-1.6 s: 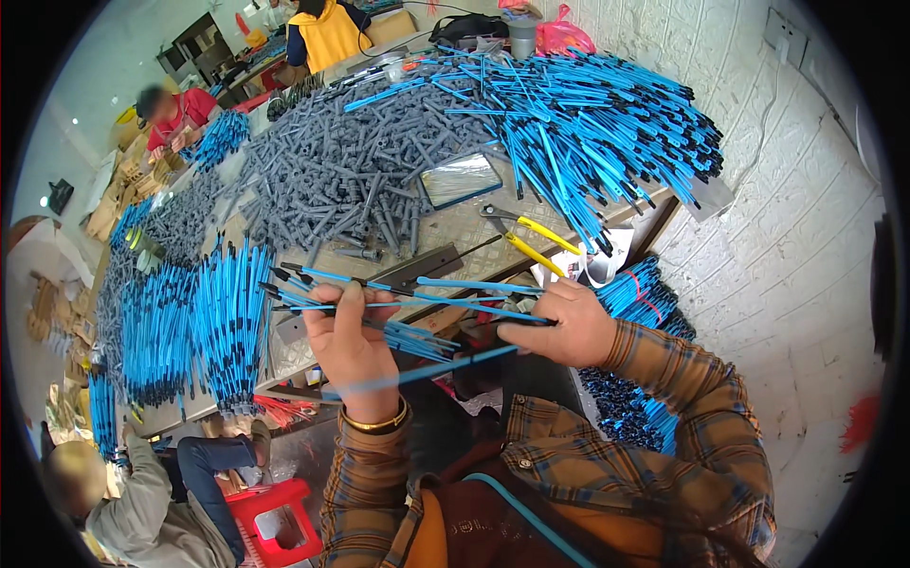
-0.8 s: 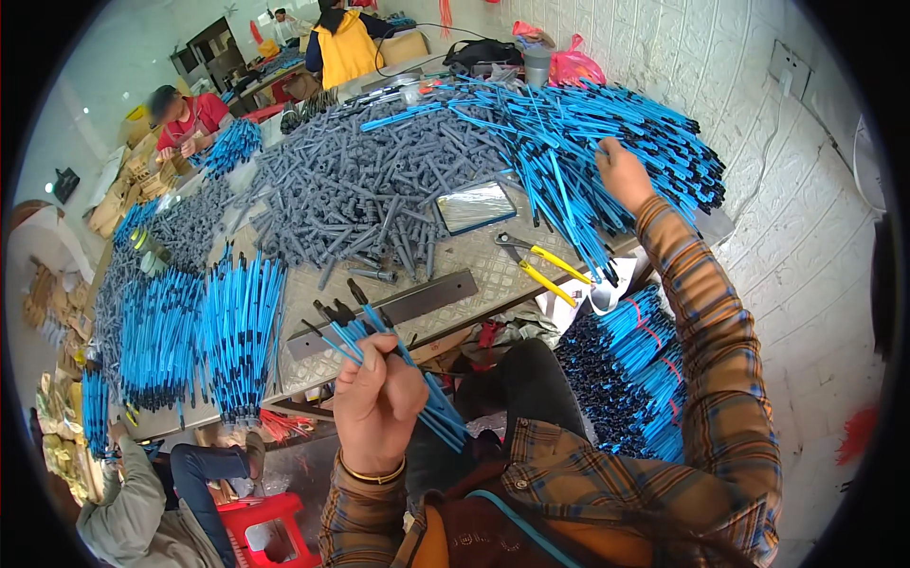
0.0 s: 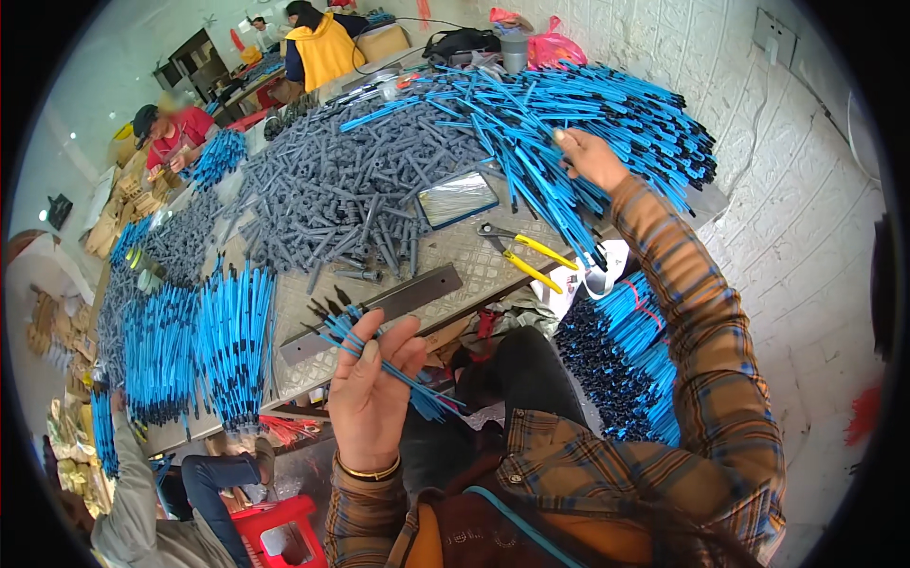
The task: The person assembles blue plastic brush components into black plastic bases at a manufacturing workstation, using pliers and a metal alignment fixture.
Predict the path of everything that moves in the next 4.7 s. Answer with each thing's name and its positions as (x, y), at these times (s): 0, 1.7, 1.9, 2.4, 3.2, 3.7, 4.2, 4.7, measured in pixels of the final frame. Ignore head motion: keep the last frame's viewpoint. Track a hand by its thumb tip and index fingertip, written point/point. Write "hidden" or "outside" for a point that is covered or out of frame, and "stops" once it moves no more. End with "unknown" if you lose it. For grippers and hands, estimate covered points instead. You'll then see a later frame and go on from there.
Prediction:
bundle of blue ribs with black joints: (381, 362) (408, 366) (395, 369) (419, 343) (464, 339) (456, 358) (472, 373) (435, 371)
blue folding rib with black joints: (523, 118) (598, 48) (589, 30) (490, 321) (510, 311) hidden hidden hidden
blue folding rib with black joints: hidden hidden hidden hidden hidden hidden (628, 187) (653, 158)
left hand: (366, 350)/(377, 314) (402, 357)/(410, 328) (381, 348)/(387, 320) (395, 314)/(393, 297) (438, 319)/(437, 310) (449, 361)/(463, 353) (489, 383)/(504, 365) (441, 368)/(452, 344)
right hand: (558, 136)/(563, 147) (627, 79)/(633, 72) (631, 85)/(625, 88) (527, 361)/(507, 328) (584, 342)/(568, 315) (640, 238)/(644, 228) (638, 205)/(633, 219) (684, 179)/(677, 188)

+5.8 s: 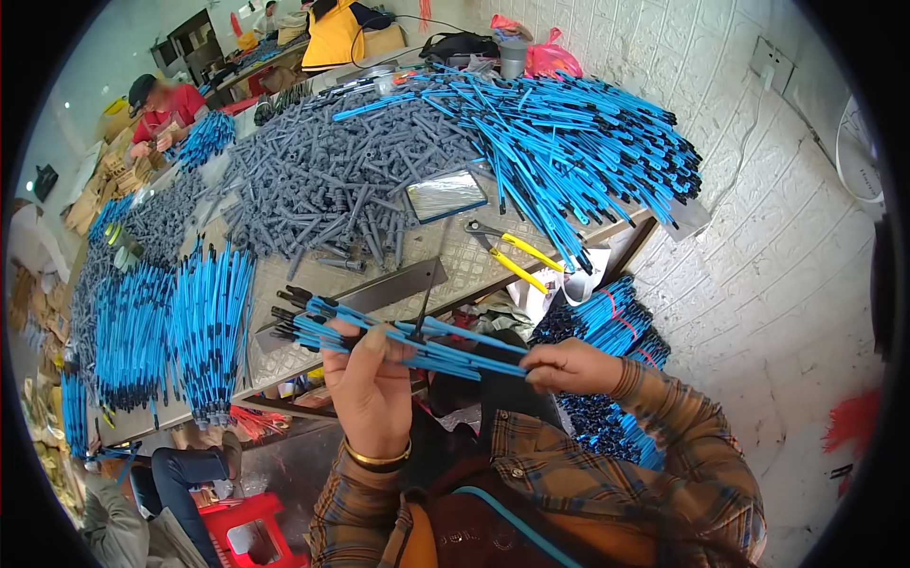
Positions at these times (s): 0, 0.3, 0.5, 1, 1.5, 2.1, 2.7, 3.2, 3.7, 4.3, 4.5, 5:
bundle of blue ribs with black joints: (384, 345) (366, 356) (369, 370) (377, 364) (375, 356) (327, 329) (336, 342) (329, 356) (318, 350) (327, 365) (335, 376) (338, 364)
blue folding rib with black joints: hidden hidden hidden (522, 123) (495, 61) (388, 275) (391, 335) (395, 333) (383, 338) hidden hidden hidden
blue folding rib with black joints: hidden hidden hidden hidden hidden hidden hidden hidden hidden (493, 130) (493, 122) (559, 72)
left hand: (367, 334)/(350, 326) (352, 367)/(351, 352) (362, 392)/(377, 369) (386, 386)/(398, 353) (387, 361)/(391, 323) (309, 307)/(304, 295) (287, 334)/(287, 317) (286, 350)/(303, 330) (288, 342)/(284, 330) (313, 382)/(325, 361) (331, 394)/(345, 353) (339, 367)/(338, 331)
right hand: (535, 373)/(529, 368) (557, 192)/(556, 182) (554, 151)/(558, 143) (545, 131)/(555, 130) (536, 88)/(540, 109) (490, 321)/(501, 318) (477, 383)/(476, 367) (483, 371)/(483, 357) (478, 382)/(477, 371) (519, 149)/(520, 142) (521, 129)/(526, 126) (603, 106)/(607, 110)

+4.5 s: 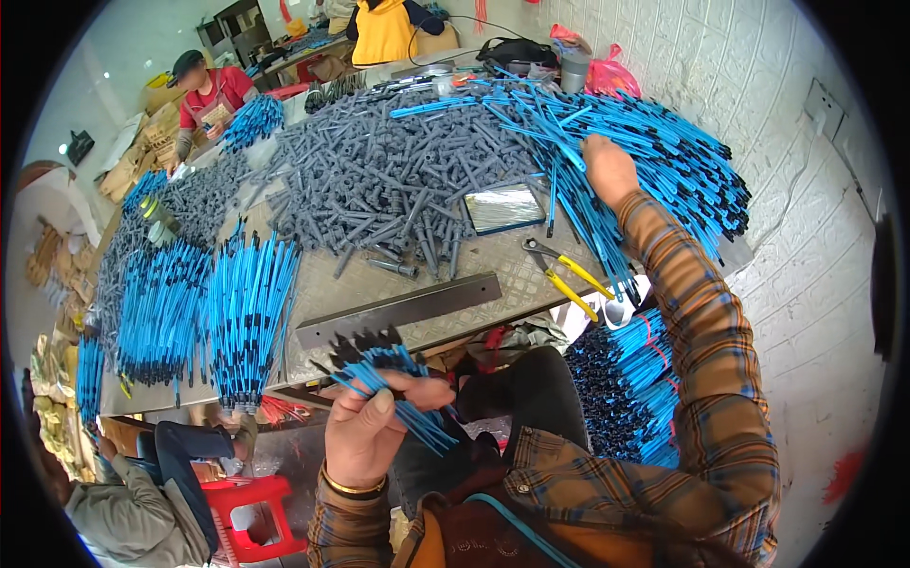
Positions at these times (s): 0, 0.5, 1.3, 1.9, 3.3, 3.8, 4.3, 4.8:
bundle of blue ribs with black joints: (391, 389) (394, 375) (395, 367) (399, 375) (358, 451) (399, 450) (396, 446) (349, 454)
blue folding rib with black joints: (557, 139) (629, 98) (658, 103) (460, 341) hidden hidden hidden hidden
left hand: (386, 407)/(404, 366) (395, 379)/(397, 342) (380, 361)/(394, 329) (377, 352)/(366, 324) (306, 449)/(364, 443) (400, 491)/(405, 477) (345, 436)/(396, 436) (332, 423)/(388, 452)
right hand: (585, 149)/(589, 147) (668, 138)/(672, 142) (699, 156)/(701, 166) (533, 378)/(520, 355) (431, 449)/(407, 417) (439, 459)/(432, 440) (459, 452)/(427, 402) (450, 457)/(419, 386)

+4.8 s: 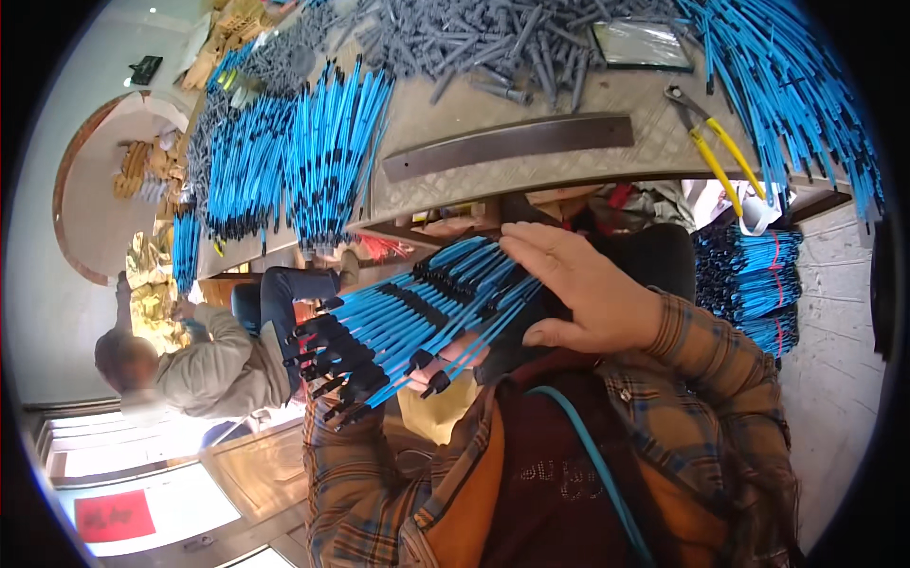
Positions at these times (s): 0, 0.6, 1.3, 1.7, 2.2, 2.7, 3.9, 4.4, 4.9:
bundle of blue ribs with black joints: (417, 315) (420, 338) (471, 349) (472, 338) (479, 318) (486, 310) (491, 287) (503, 306) (478, 296)
left hand: (407, 276)/(467, 315) (421, 303)/(485, 304) (471, 397)/(474, 389) (482, 396)/(501, 386) (503, 346)/(531, 338) (511, 326)/(526, 316) (511, 297)/(540, 287) (531, 338)/(550, 325) (474, 338)/(484, 319)
right hand: (530, 342)/(512, 245) (506, 373)/(471, 290) (508, 371)/(471, 309) (508, 377)/(466, 279) (495, 321)/(460, 287) (514, 293)/(475, 273) (531, 296)/(519, 285) (531, 313)/(521, 303) (546, 283)/(518, 164)

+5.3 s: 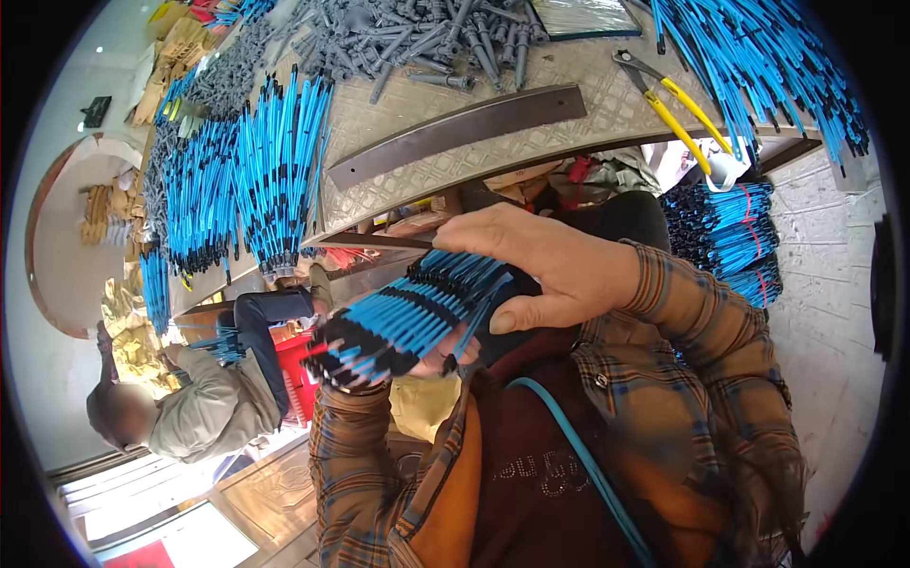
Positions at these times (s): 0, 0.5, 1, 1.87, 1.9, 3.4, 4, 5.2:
bundle of blue ribs with black joints: (412, 310) (411, 356) (393, 372) (393, 391) (397, 386) (435, 267) (439, 195) (432, 178)
left hand: (392, 275)/(444, 286) (420, 312)/(459, 343) (420, 336)/(464, 366) (387, 399)/(459, 413) (386, 398)/(461, 410) (454, 313)/(474, 293) (461, 225)/(477, 206) (454, 196)/(461, 173)
right hand: (503, 332)/(447, 236) (476, 331)/(409, 228) (529, 342)/(482, 259) (515, 353)/(457, 276) (510, 351)/(456, 277) (480, 130)/(410, 165) (633, 62)/(614, 56) (555, 46)/(558, 33)

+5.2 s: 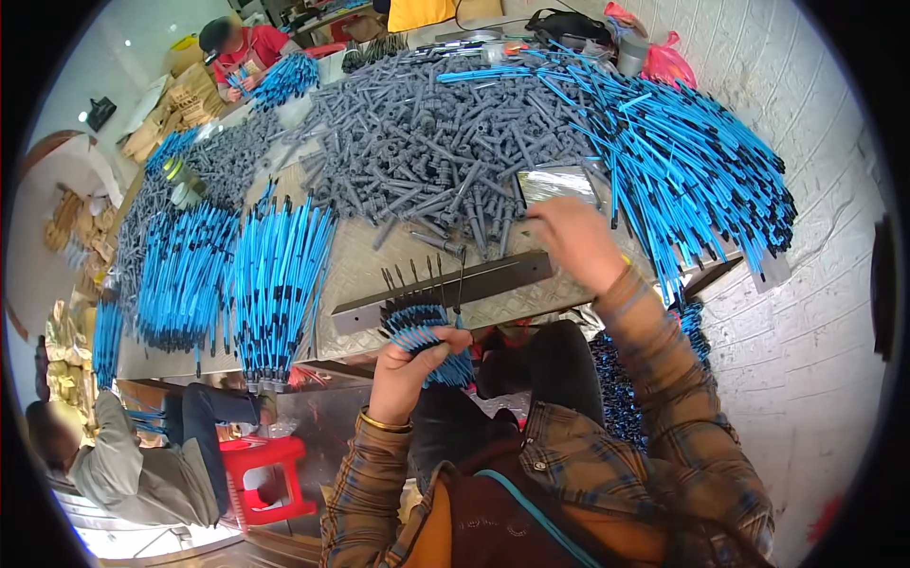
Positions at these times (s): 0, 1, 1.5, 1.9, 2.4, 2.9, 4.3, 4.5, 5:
thin metal wire: hidden hidden hidden hidden hidden (468, 282) (438, 325) (438, 329) (431, 335)
left hand: (443, 350)/(451, 332) (454, 355)/(463, 337) (442, 349)/(451, 332) (442, 349)/(451, 331) (447, 350)/(455, 333) (445, 340)/(451, 320) (456, 353)/(464, 336) stops
right hand: (533, 228)/(536, 215) (561, 164)/(562, 163) (559, 163)/(563, 163) (557, 182)/(556, 180) (558, 176)/(561, 175) (490, 274)/(488, 267) (463, 326)/(457, 318) (460, 329)/(457, 320) (455, 337)/(433, 328)

